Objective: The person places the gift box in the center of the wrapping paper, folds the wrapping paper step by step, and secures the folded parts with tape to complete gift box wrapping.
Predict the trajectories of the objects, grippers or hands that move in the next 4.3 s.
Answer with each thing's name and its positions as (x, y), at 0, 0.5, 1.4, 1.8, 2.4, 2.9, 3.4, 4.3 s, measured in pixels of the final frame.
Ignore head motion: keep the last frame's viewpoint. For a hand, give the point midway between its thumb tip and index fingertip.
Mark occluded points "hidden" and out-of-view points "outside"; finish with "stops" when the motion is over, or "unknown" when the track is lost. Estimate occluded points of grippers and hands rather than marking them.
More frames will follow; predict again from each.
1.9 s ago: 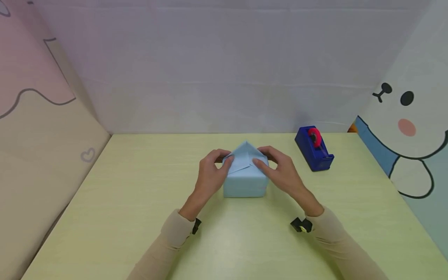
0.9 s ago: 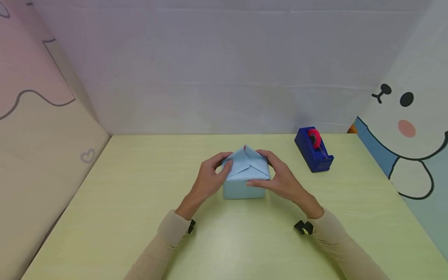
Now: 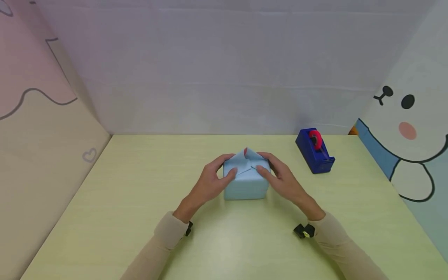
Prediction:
left hand: (236, 163) (236, 164) (242, 175) (243, 176) (243, 177) (242, 178) stops
right hand: (256, 161) (257, 160) (260, 164) (256, 168) (252, 178) (250, 180) (250, 180) (274, 176)

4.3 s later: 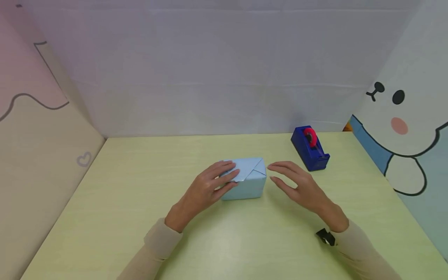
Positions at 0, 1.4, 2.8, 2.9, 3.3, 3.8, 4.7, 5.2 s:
right hand: (269, 175) (302, 160) (321, 155) (321, 156) (322, 154) (320, 153) (321, 156) (323, 159)

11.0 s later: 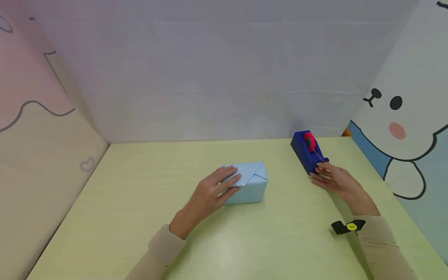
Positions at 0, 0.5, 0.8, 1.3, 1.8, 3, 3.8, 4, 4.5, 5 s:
small piece of clear pinkish tape: (318, 164) (316, 163) (313, 164) (309, 164) (305, 163) (298, 161) (283, 166) (281, 167) (274, 172) (261, 178)
right hand: (317, 164) (316, 165) (315, 166) (309, 166) (304, 164) (294, 167) (282, 168) (281, 168) (272, 174) (261, 181)

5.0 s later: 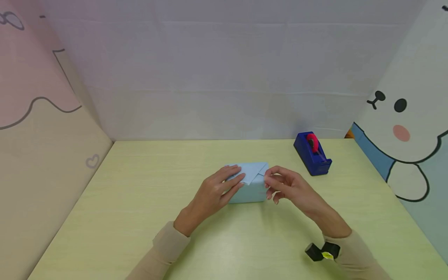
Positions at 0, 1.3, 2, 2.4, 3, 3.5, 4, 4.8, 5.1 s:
small piece of clear pinkish tape: (266, 177) (246, 180) (245, 182) (246, 179) (245, 181) (246, 183) (247, 185) (248, 185) (248, 181)
right hand: (266, 180) (244, 186) (244, 189) (245, 181) (243, 185) (245, 188) (246, 190) (249, 191) (262, 181)

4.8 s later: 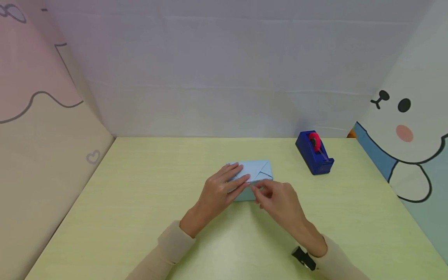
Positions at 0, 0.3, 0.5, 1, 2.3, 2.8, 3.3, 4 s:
small piece of clear pinkish tape: (250, 183) (250, 179) (250, 179) (250, 179) (251, 178) (249, 171) (250, 163) (249, 158)
left hand: (247, 182) (247, 182) (247, 181) (242, 178) (229, 185) (229, 181) stops
right hand: (251, 189) (264, 180) (264, 177) (262, 175) (263, 180) (265, 180) (267, 177) (267, 174)

